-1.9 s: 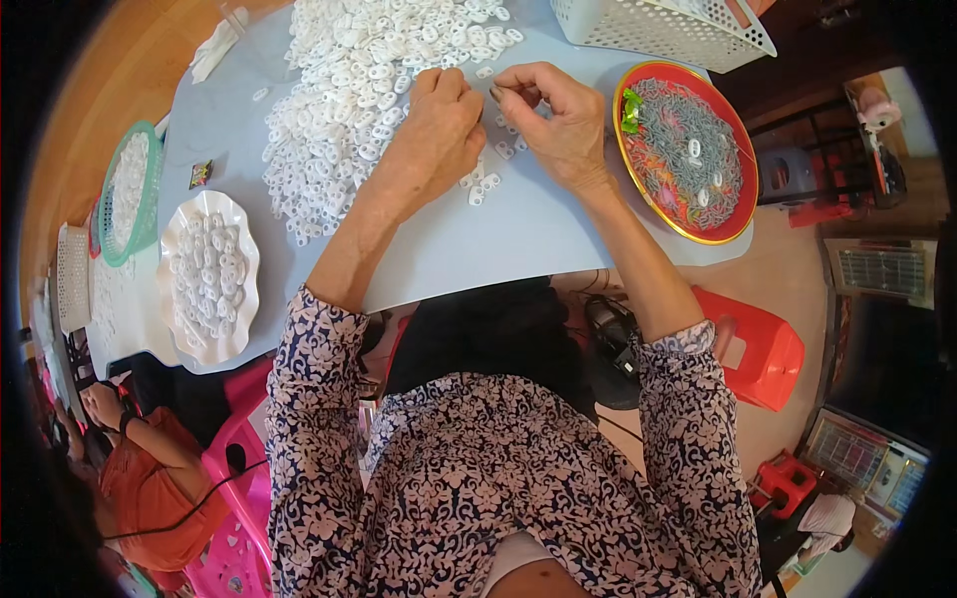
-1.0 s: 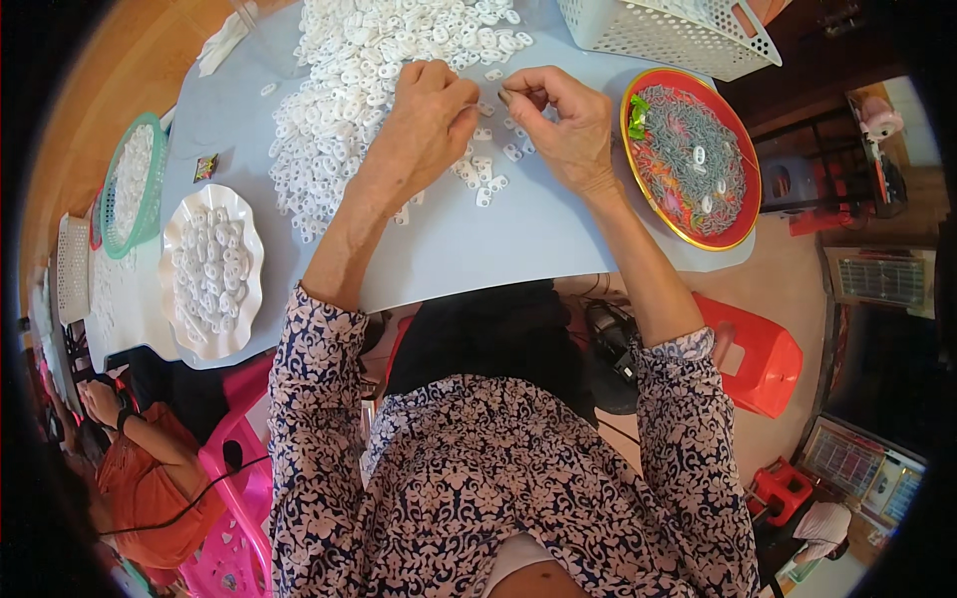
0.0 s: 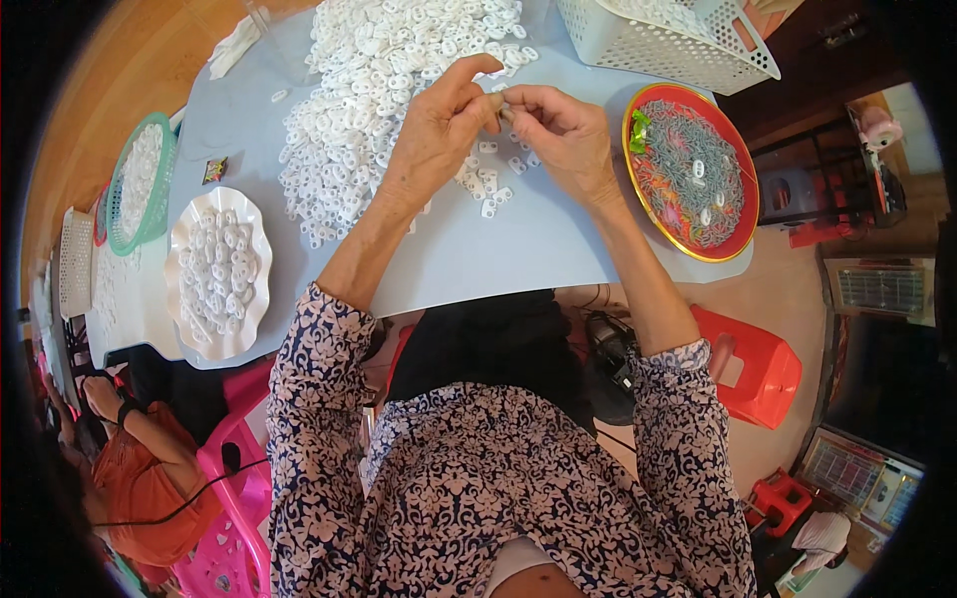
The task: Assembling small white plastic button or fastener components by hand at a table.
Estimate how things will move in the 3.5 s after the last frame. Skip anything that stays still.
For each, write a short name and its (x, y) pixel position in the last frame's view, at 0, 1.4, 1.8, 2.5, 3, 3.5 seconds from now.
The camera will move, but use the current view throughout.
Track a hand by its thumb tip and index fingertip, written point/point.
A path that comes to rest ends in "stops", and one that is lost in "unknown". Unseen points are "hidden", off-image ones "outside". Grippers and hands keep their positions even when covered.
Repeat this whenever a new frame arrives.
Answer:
left hand: (489, 99)/(501, 76) (496, 106)/(505, 116) (496, 107)/(502, 119) (500, 110)/(507, 121) (501, 117)/(505, 131) (502, 121)/(507, 129)

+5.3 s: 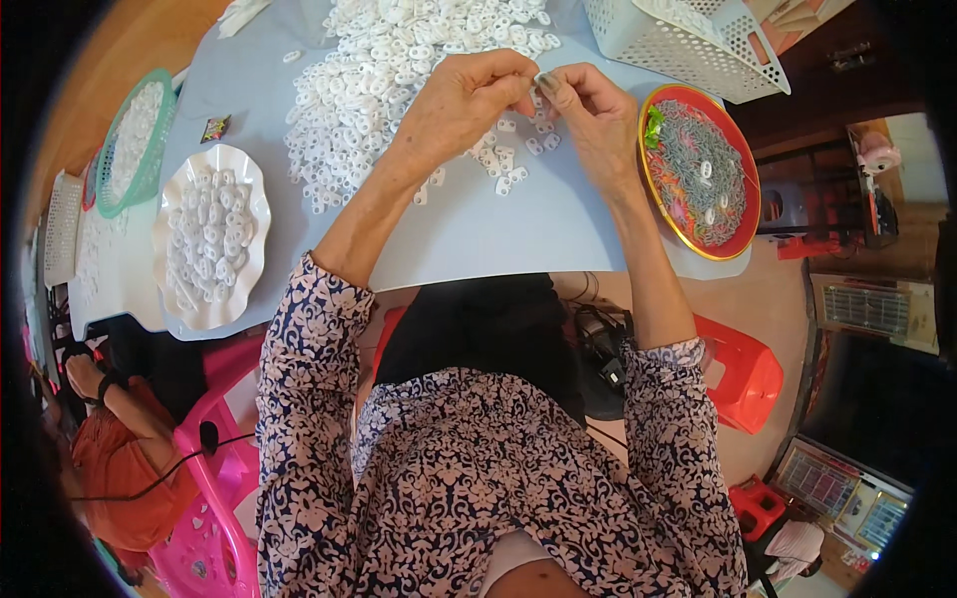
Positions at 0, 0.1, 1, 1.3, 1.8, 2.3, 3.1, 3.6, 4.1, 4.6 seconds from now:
small white plastic fastener insert: (537, 81) (534, 80) (536, 88) (529, 89) (524, 91) (522, 99) (517, 92) (520, 102) (530, 107) (525, 108)
white oval plastic fastener shell: hidden hidden (508, 82) (520, 77) (507, 80) (506, 81) (520, 79) (521, 96) (530, 106) (525, 106)
left hand: (519, 78)/(529, 85) (516, 78)/(526, 86) (495, 79)/(501, 83) (512, 85)/(522, 87) (497, 83)/(505, 74) (491, 77)/(507, 92) (509, 83)/(515, 106) (506, 88)/(507, 115) (512, 96)/(507, 122) (508, 96)/(503, 124)
right hand: (541, 86)/(542, 94) (543, 86)/(544, 91) (538, 94)/(533, 88) (536, 93)/(527, 86) (536, 96)/(524, 79) (528, 106)/(523, 77) (533, 98)/(527, 69) (509, 117)/(518, 85) (516, 119)/(530, 103) (515, 122)/(529, 104)

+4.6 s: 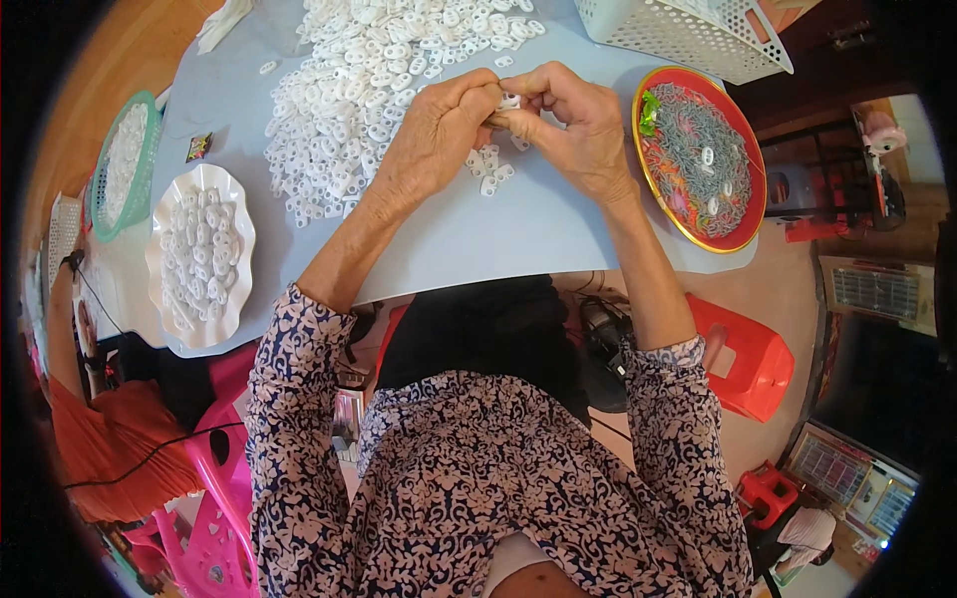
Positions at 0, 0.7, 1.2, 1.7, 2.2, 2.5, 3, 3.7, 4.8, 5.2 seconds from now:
small white plastic fastener insert: (510, 102) (510, 95) (515, 96) (515, 80) (512, 81) (515, 79) (507, 88) (511, 82) (504, 86) (502, 86)
white oval plastic fastener shell: (510, 100) (510, 93) (515, 95) (515, 76) (508, 72) (514, 71) hidden hidden (496, 76) (498, 62)
left hand: (491, 90)/(488, 120) (490, 85)/(496, 113) (494, 84)/(495, 113) (499, 77)/(500, 105) (495, 76)/(498, 102) (498, 74)/(500, 100) (477, 57)/(488, 75) (492, 64)/(502, 80) (484, 63)/(499, 86) (482, 63)/(496, 87)
right hand: (500, 117)/(513, 98) (499, 110)/(510, 92) (503, 109)/(511, 88) (518, 92)/(515, 61) (518, 91)/(515, 61) (519, 89)/(516, 61) (505, 96)/(505, 105) (507, 93)/(497, 97) (518, 81)/(511, 89) (515, 84)/(510, 92)

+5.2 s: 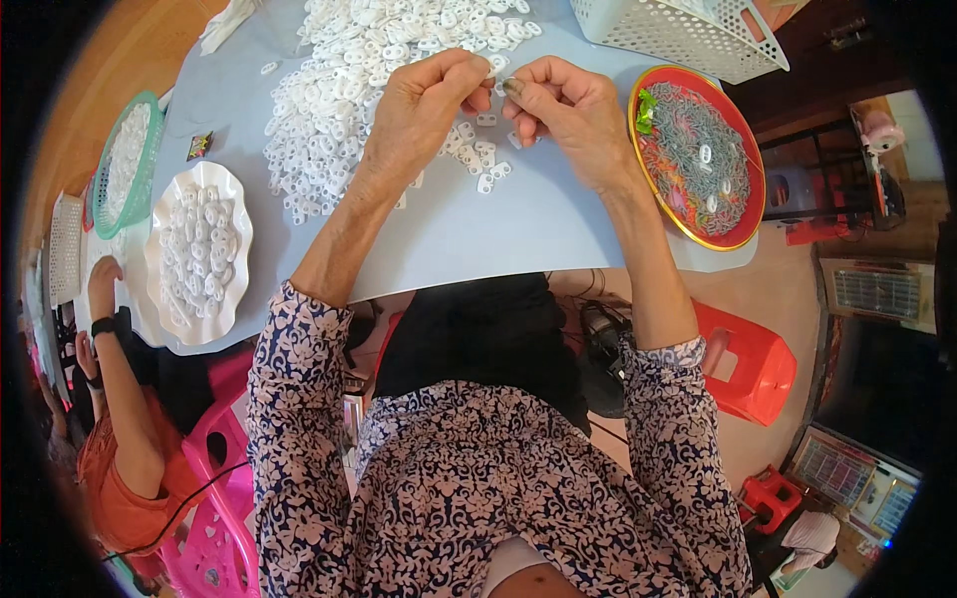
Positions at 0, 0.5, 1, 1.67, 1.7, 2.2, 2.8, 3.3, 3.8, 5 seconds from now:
white oval plastic fastener shell: (496, 64) (501, 70) (502, 70) (505, 72) (506, 71) (508, 67) (506, 67) (504, 74) (510, 85) (510, 94)
left hand: (481, 65)/(495, 89) (489, 77)/(492, 99) (486, 77)/(490, 100) (485, 78)/(489, 96) (486, 78)/(488, 96) (488, 73)/(496, 94) (489, 76)/(496, 101) (483, 74)/(486, 103) (492, 78)/(495, 105) (493, 90)/(499, 120)
right hand: (513, 85)/(509, 94) (518, 87)/(511, 97) (515, 90)/(510, 101) (519, 83)/(511, 71) (518, 84)/(513, 68) (524, 82)/(526, 62) (524, 82)/(524, 64) (502, 106)/(502, 67) (502, 106)/(504, 71) (503, 106)/(505, 97)

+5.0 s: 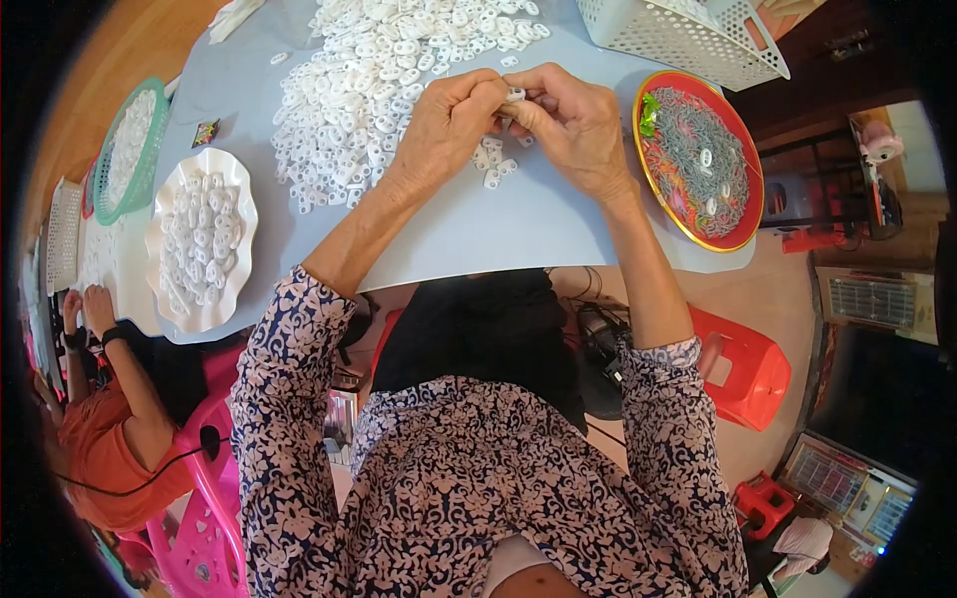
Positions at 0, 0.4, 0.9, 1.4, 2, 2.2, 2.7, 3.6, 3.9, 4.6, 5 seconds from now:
small white plastic fastener insert: (516, 94) (509, 83) (521, 33) hidden hidden hidden hidden hidden hidden hidden hidden
white oval plastic fastener shell: (516, 93) (509, 81) (521, 32) hidden hidden hidden hidden hidden hidden hidden hidden
left hand: (499, 88)/(504, 118) (492, 76)/(497, 105) (483, 84)/(485, 98) (394, 34)/(410, 37) (385, 29)/(406, 35) (387, 32)/(407, 39) (403, 40)/(422, 47) (447, 62)/(455, 67) (440, 60)/(459, 61) (442, 48)/(458, 55) (448, 49)/(462, 58)
right hand: (508, 104)/(511, 95) (516, 93)/(507, 79) (548, 37)/(540, 30) (539, 14)/(537, 11) (491, 58)/(490, 55) (501, 65)/(501, 63) (508, 92)/(501, 86) (470, 53)/(462, 58) (465, 55)/(461, 57) (473, 50)/(464, 46) (463, 33)/(460, 44)

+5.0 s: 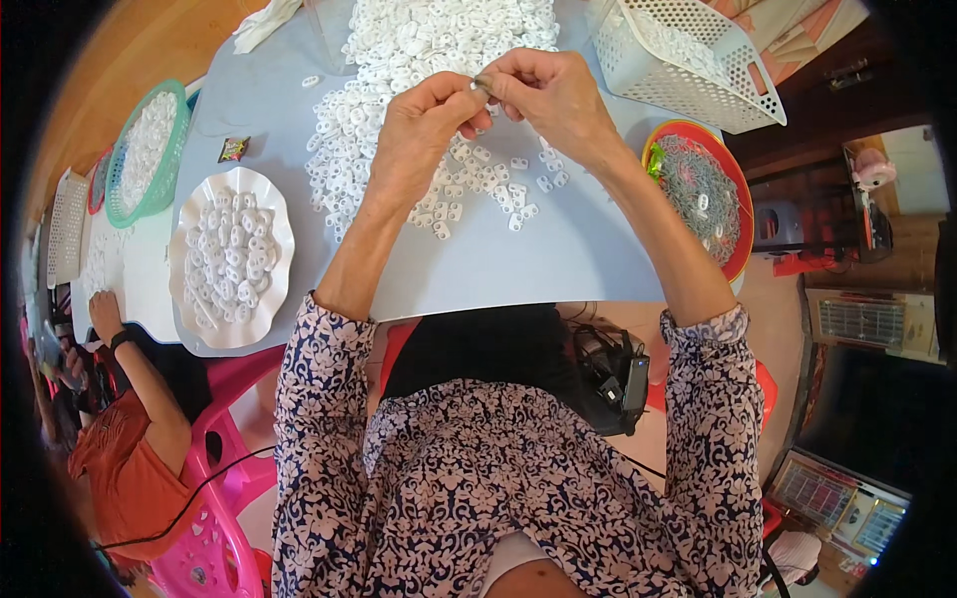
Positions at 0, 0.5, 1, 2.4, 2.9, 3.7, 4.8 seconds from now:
left hand: (475, 93)/(487, 102) (470, 94)/(486, 103) (457, 80)/(478, 93) (426, 75)/(439, 82) (430, 79)/(444, 85) (436, 79)/(449, 88) (500, 129)/(505, 141)
right hand: (489, 78)/(485, 87) (488, 86)/(484, 91) (488, 85)/(480, 84) (520, 90)/(498, 79) (525, 88)/(510, 82) (493, 111)/(489, 109) (522, 124)/(517, 109)

